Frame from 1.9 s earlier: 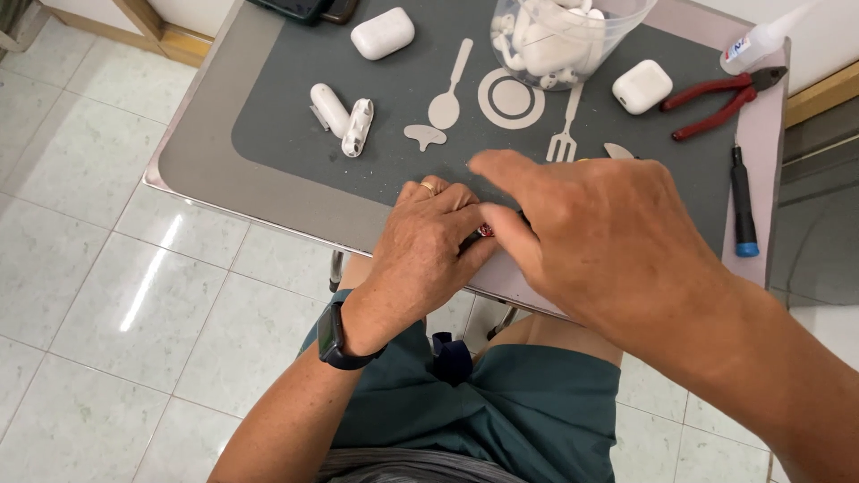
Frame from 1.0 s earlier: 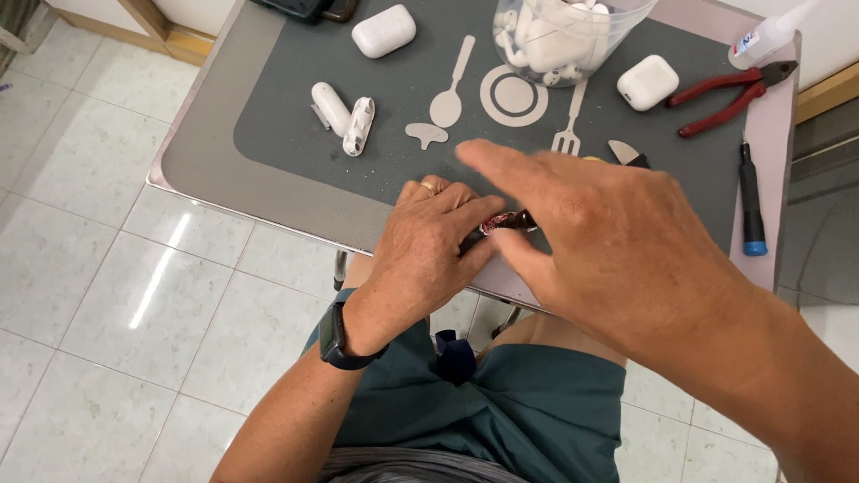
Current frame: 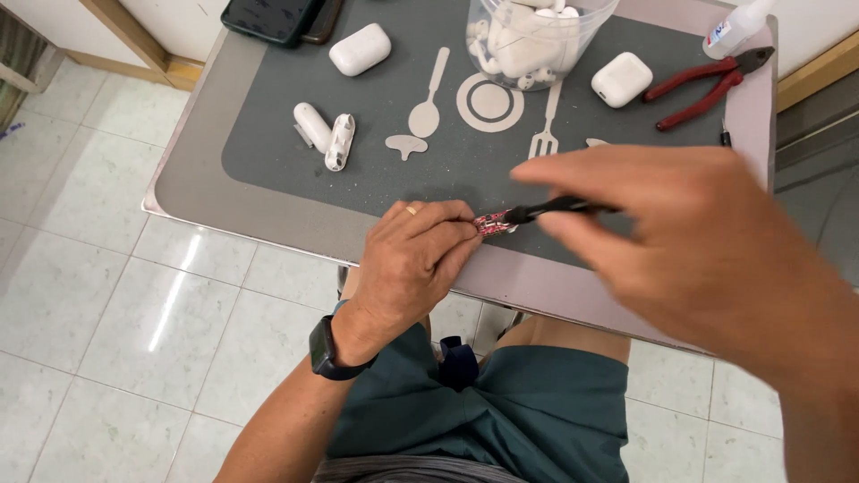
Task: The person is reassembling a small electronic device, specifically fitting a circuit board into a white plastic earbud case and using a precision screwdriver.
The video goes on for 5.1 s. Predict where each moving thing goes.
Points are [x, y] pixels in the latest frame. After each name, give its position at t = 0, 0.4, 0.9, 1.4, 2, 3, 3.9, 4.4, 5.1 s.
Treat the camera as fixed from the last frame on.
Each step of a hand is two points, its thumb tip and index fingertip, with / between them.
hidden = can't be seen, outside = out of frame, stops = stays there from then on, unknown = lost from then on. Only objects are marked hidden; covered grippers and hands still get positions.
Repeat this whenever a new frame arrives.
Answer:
red circuit board with white plastic frame: [489, 225] [497, 228] [497, 228] [493, 228] [500, 240] [523, 236] [522, 237] [524, 234] [524, 257]
black precision screwdriver: [561, 205] [660, 230] [693, 224] [612, 223] [638, 227] stops
left hand: [477, 231]/[473, 231] [488, 200]/[479, 212] [501, 154]/[476, 161] [491, 239]/[487, 211] [491, 242]/[503, 232] [513, 256]/[526, 221] [507, 258]/[533, 209] [519, 258]/[529, 213] [521, 260]/[538, 240]
right hand: [556, 215]/[528, 178] [658, 228]/[669, 205] [670, 235]/[691, 205] [621, 240]/[620, 223] [515, 265]/[530, 225] [538, 242]/[529, 225] [533, 225]/[524, 231] [530, 253]/[537, 213] [525, 268]/[529, 225]

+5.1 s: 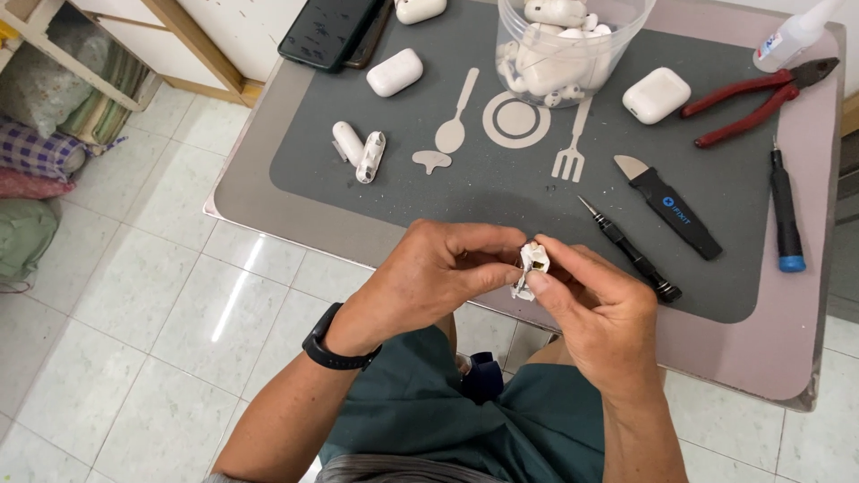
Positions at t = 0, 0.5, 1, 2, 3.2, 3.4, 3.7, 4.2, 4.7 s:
red circuit board with white plastic frame: [530, 268] [528, 269] [548, 260] [549, 250] [550, 250] [548, 249] [550, 249] [520, 247] [514, 248]
left hand: [519, 270]/[539, 252] [509, 268]/[530, 231] [548, 296]/[542, 245] [527, 268]/[536, 237] [528, 259]/[529, 237] [529, 259]/[529, 233] [544, 275]/[557, 233] [508, 251]/[515, 204] [508, 247]/[519, 208]
right hand: [532, 280]/[538, 238] [536, 275]/[532, 238] [569, 266]/[570, 231] [579, 270]/[585, 229] [566, 264]/[582, 232] [566, 264]/[581, 233] [576, 247]/[566, 225] [536, 265]/[537, 247] [527, 251]/[530, 229]

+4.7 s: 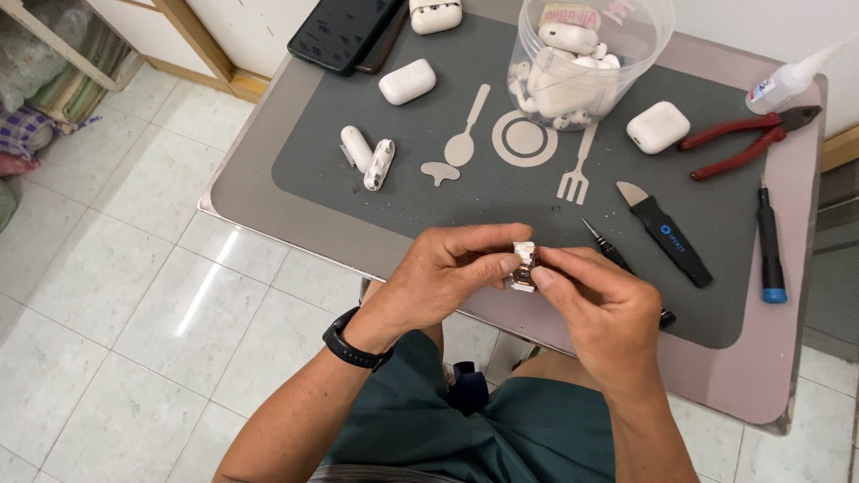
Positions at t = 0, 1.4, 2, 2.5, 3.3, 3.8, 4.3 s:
red circuit board with white plastic frame: [523, 266] [515, 298] [516, 292] [524, 271] [519, 280] stops
left hand: [518, 265]/[531, 227] [517, 277]/[535, 255] [521, 278]/[537, 257] [524, 256]/[528, 245] [519, 270]/[524, 259] [524, 276]/[531, 270] [525, 274]/[534, 251]
right hand: [536, 269]/[539, 248] [534, 289]/[535, 268] [535, 287]/[538, 268] [544, 277]/[555, 248] [541, 278]/[537, 254] [534, 286]/[536, 258] [531, 284]/[537, 251]

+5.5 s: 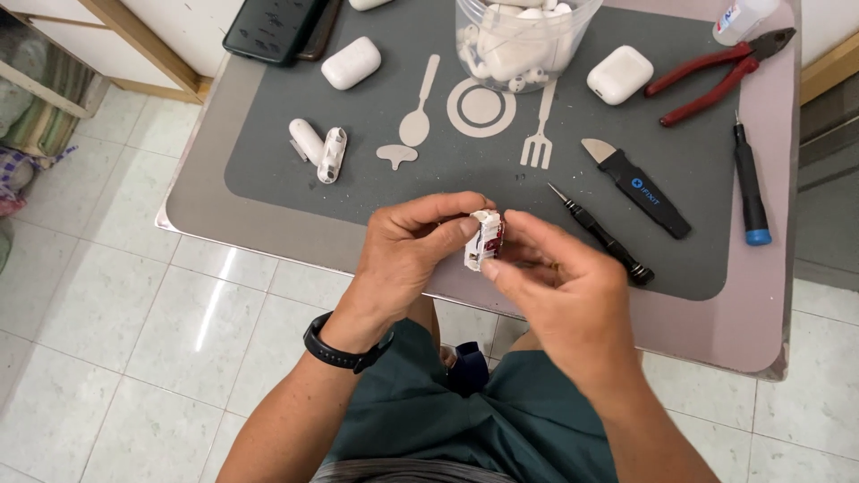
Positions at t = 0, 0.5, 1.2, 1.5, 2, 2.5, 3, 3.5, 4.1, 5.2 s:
red circuit board with white plastic frame: [485, 240] [485, 241] [484, 235] [484, 234] [489, 233] [503, 238] [511, 240] [508, 246] [515, 259] [510, 241]
left hand: [475, 223]/[484, 202] [467, 219]/[472, 207] [469, 227]/[469, 192] [470, 230]/[464, 189] [479, 232]/[469, 181] [491, 228]/[482, 171] [494, 228]/[494, 188] [491, 250]/[499, 206] [510, 263]/[523, 222] [495, 221]/[507, 198]
right hand: [488, 265]/[499, 214] [493, 256]/[507, 234] [504, 253]/[529, 211] [502, 254]/[527, 210] [490, 259]/[508, 209] [510, 255]/[519, 207] [517, 258]/[509, 218] [515, 270]/[527, 211] [536, 254]/[527, 223] [545, 229]/[527, 205]

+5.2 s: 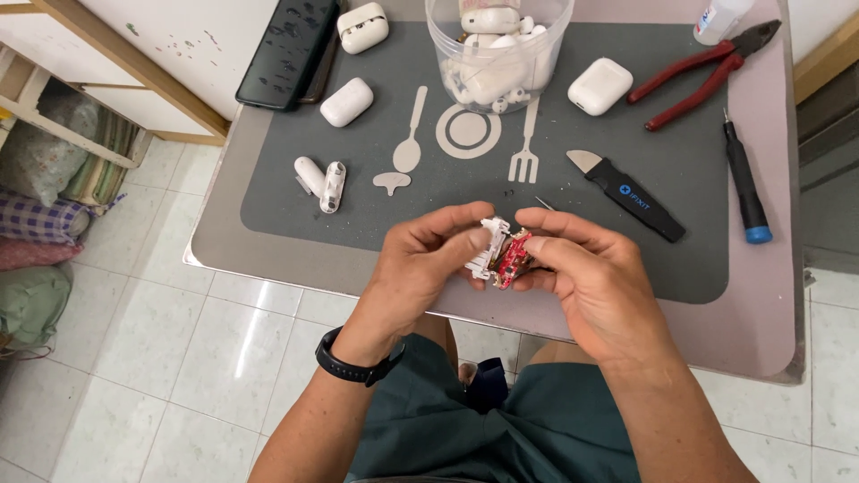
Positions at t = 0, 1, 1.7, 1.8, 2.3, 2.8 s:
red circuit board with white plastic frame: [499, 254] [483, 233] [485, 239] [486, 238] [489, 244] [491, 249]
left hand: [482, 235]/[494, 212] [472, 224]/[468, 197] [474, 249]/[470, 216] [476, 249]/[473, 220] [482, 263]/[458, 205] [463, 251]/[464, 227]
right hand: [532, 240]/[516, 218] [489, 267]/[500, 253] [529, 243]/[521, 221] [520, 250]/[526, 217] [520, 242]/[530, 212] [519, 249]/[533, 206]

